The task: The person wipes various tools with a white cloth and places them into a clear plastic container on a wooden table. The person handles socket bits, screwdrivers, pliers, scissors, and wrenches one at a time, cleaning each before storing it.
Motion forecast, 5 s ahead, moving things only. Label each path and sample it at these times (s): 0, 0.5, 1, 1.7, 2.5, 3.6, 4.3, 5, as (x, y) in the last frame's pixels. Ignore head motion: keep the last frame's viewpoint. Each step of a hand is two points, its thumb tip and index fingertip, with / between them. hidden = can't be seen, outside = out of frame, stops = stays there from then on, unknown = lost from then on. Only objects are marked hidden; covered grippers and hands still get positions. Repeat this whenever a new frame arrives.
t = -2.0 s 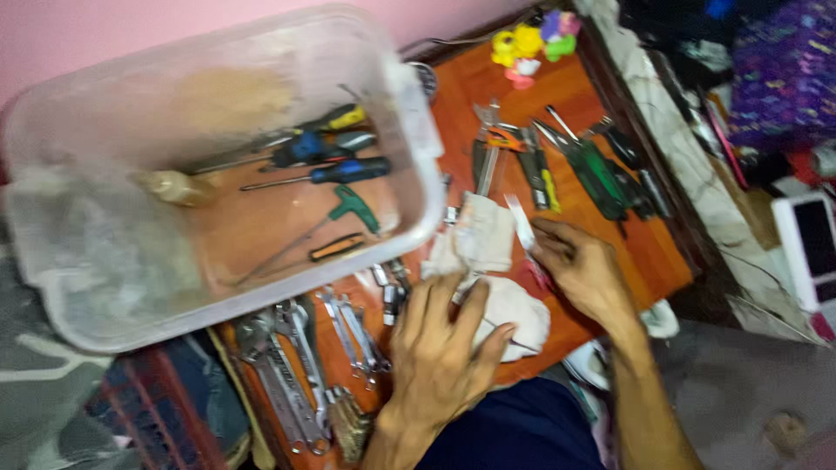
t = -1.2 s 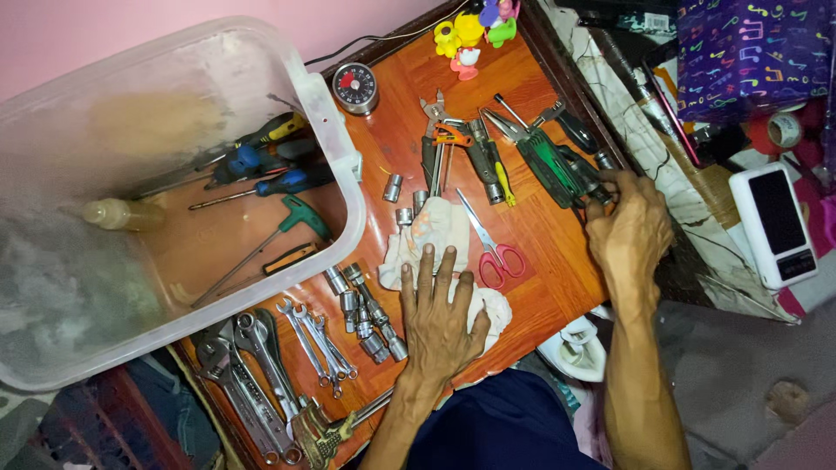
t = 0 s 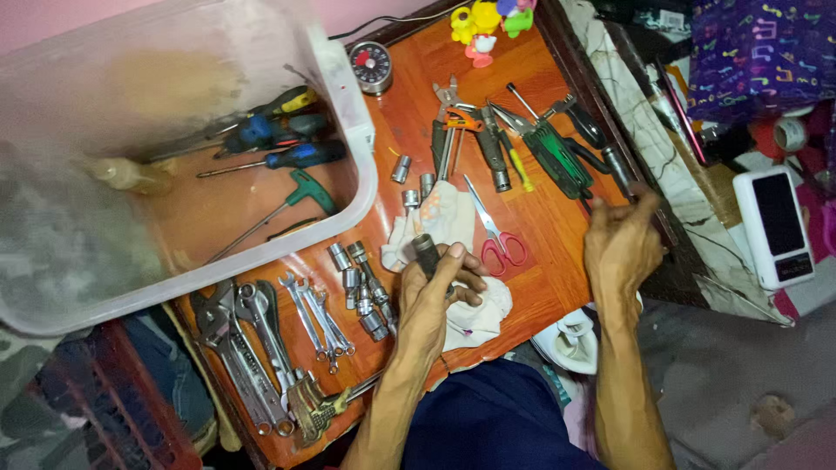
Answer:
white cloth: (455, 268) (455, 268) (455, 268) (463, 253) (443, 243) (475, 230) stops
dark grooved deep socket: (427, 256) (396, 277) (397, 291) (352, 301) (426, 314) (379, 301) (429, 277) (240, 181)
dark smooth deep socket: (619, 172) (615, 180) (446, 268) (368, 267) (437, 301) (455, 261) (445, 282) (268, 176)
left hand: (453, 252)/(468, 271) (427, 256)/(449, 265) (429, 275)/(438, 249) (383, 278)/(400, 273) (465, 305)/(464, 288) (401, 279)/(418, 266) (373, 287)/(396, 252) (51, 346)/(5, 331)
right hand: (598, 198)/(632, 184) (613, 193)/(632, 190) (479, 251)/(470, 235) (483, 226)/(488, 212) (483, 210)/(462, 220) (463, 236)/(461, 240) (429, 301)/(425, 277) (264, 220)/(272, 166)

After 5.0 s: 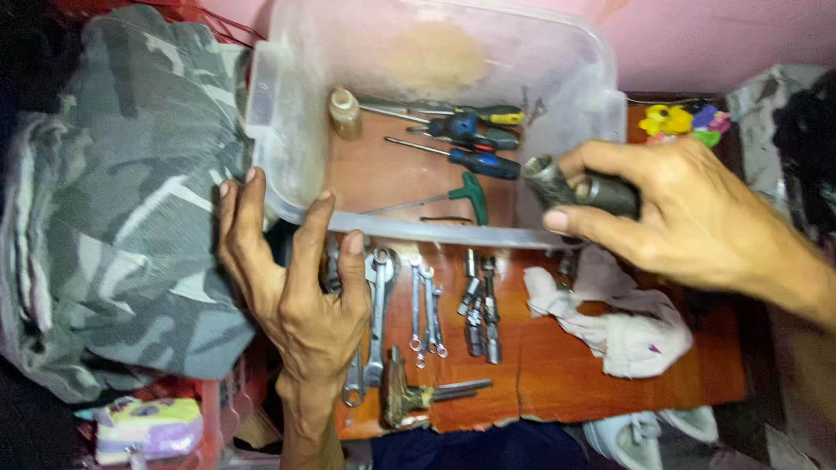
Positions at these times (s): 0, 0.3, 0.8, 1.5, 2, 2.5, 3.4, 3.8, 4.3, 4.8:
white cloth: (620, 313) (620, 313) (620, 313) (620, 313) (620, 313) (620, 313) (620, 313) (620, 313) (588, 307) (579, 307)
dark grooved deep socket: (549, 183) (453, 171) (350, 179) (333, 173) stops
dark smooth deep socket: (606, 196) (476, 156) (415, 169) (349, 182) stops
green T-handle key: (455, 196) (455, 196) (455, 196) (455, 196) (480, 218) (407, 199) (477, 120) (472, 140) stops
left hand: (350, 232)/(327, 200) (362, 222)/(327, 196) (363, 226)/(336, 199) (361, 232)/(337, 202) (358, 231)/(336, 201) (352, 224)/(330, 195) (364, 218)/(339, 188) (457, 293)/(457, 280) (546, 277)/(557, 251) (538, 269)/(550, 248)
right hand: (550, 223)/(565, 183) (451, 185)/(471, 177) (341, 183)/(364, 192) (359, 184)/(354, 155) (415, 188)/(425, 187) (440, 175)/(447, 171) (476, 105)/(475, 89) (644, 252)/(644, 239) (616, 303)/(618, 293) (619, 305)/(620, 294)

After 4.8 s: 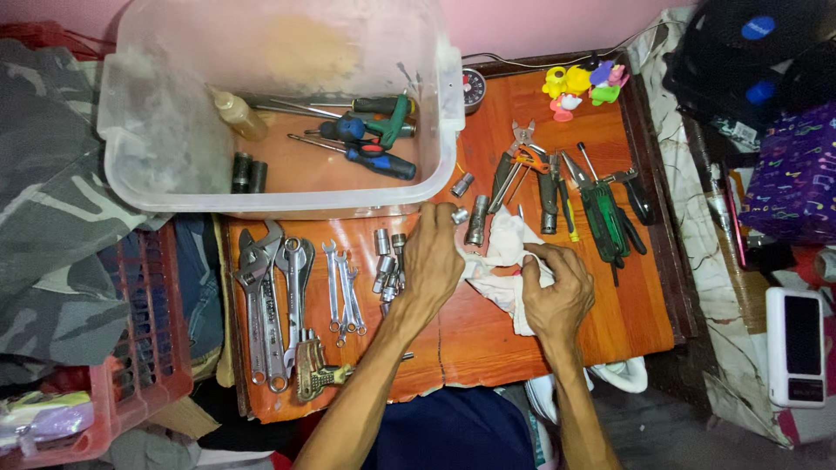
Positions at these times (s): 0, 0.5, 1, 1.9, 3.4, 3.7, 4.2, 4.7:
white cloth: (507, 268) (527, 282) stops
clear plastic container: (281, 102) (281, 102) (281, 102) (281, 102) (259, 104) (268, 102) (292, 109) (292, 109)
bunch of short chrome sockets: (460, 214) (444, 233) (448, 225) (476, 289) (510, 215) (422, 110) (271, 141) (255, 174)
left hand: (445, 233)/(453, 211) (424, 217)/(448, 237) (428, 223)/(447, 238) (457, 283)/(466, 269) (202, 215)/(183, 187) (225, 212)/(191, 187) (243, 233)/(209, 206) (242, 229)/(209, 203)
right hand: (528, 257)/(529, 246) (546, 243)/(543, 233) (454, 185)/(465, 167) (489, 264)/(458, 263) (520, 190)/(490, 198) (431, 90)/(416, 99) (277, 161)/(282, 154) (258, 162)/(265, 159)

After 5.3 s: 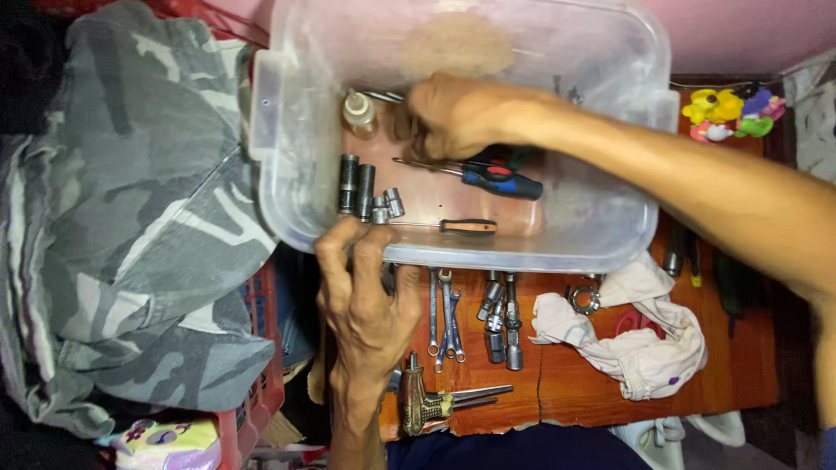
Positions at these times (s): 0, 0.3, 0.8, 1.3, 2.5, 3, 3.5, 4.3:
white cloth: (637, 339) (637, 339) (614, 299) (639, 333) (728, 323) stops
clear plastic container: (464, 133) (455, 136) (455, 169) stops
long chrome socket: (585, 251) (585, 251) (585, 251) (585, 251) (587, 244) (530, 301) (415, 307) (438, 305)
bunch of medium chrome sockets: (491, 295) (491, 295) (491, 295) (491, 295) (491, 295) (491, 295) (491, 295) (486, 318)
left hand: (409, 253)/(390, 230) (407, 249)/(386, 221) (490, 343)/(492, 333) (503, 365)/(507, 355) (478, 351)/(482, 325) (523, 354)/(517, 315) (443, 315)/(441, 327) (424, 313)/(434, 281)
right hand: (415, 155)/(406, 143) (526, 223)/(490, 199) (571, 352)/(575, 315) (667, 330)/(716, 312) (587, 276)/(616, 268) (547, 315)/(547, 301) (523, 309)/(520, 295) (495, 334)/(503, 328)

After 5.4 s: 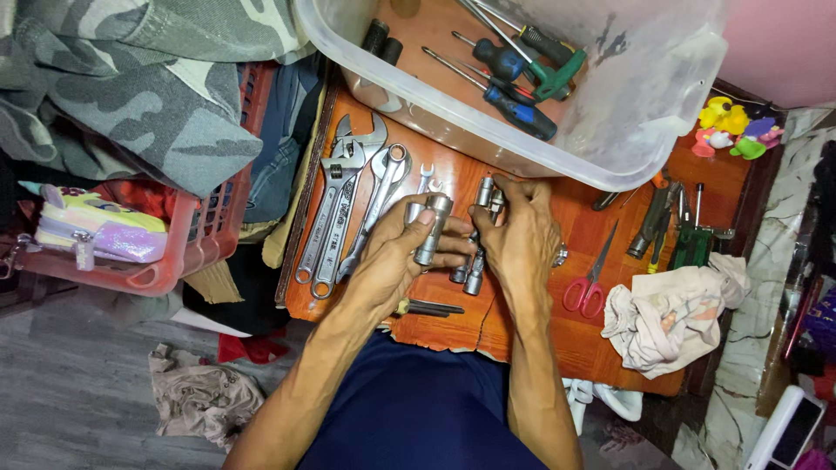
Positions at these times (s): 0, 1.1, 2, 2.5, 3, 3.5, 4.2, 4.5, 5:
long chrome socket: (432, 231) (458, 251) (469, 144) outside outside (497, 44) (484, 102) (468, 109) (447, 101)
bunch of medium chrome sockets: (415, 215) (440, 242) (439, 145) outside outside (500, 5) (456, 52) (451, 49) (438, 46)
left hand: (428, 209)/(442, 200) (401, 198)/(463, 212) (486, 176)/(477, 116) outside (508, 5)/outside outside outside outside outside
right hand: (473, 208)/(499, 180) (440, 277)/(470, 221) (554, 246)/(554, 238) (571, 242)/(574, 230) outside outside (458, 73)/(461, 88) (452, 70)/(457, 76) (471, 55)/(472, 45)

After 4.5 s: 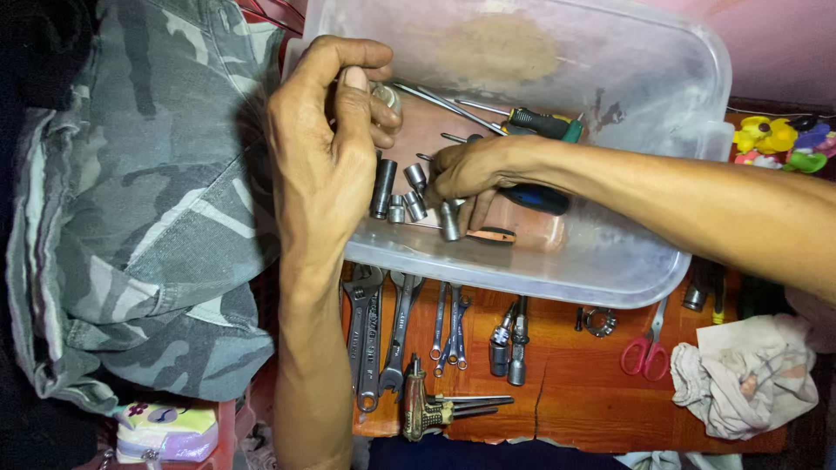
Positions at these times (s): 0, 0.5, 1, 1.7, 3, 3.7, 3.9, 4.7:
small orange and black screwdriver: (487, 234) (487, 234) (487, 234) (487, 234) (468, 237) (511, 115) stops
long chrome socket: (449, 219) (428, 216) (428, 216) (421, 219) (439, 218) stops
bunch of medium chrome sockets: (418, 178) (404, 182) (404, 189) (423, 208) stops
left hand: (356, 68)/(387, 54) (358, 79)/(375, 67) (364, 86)/(373, 76) (373, 86)/(378, 85) (381, 96)/(384, 84) (390, 97)/(396, 91) (393, 100)/(399, 94) (385, 97)/(384, 95)
right hand: (421, 202)/(431, 194) (437, 183)/(436, 171) (417, 182)/(414, 170) (437, 218)/(460, 180) (481, 241)/(471, 222) (530, 111)/(541, 92) (518, 119)/(514, 110) (464, 199)/(459, 189)

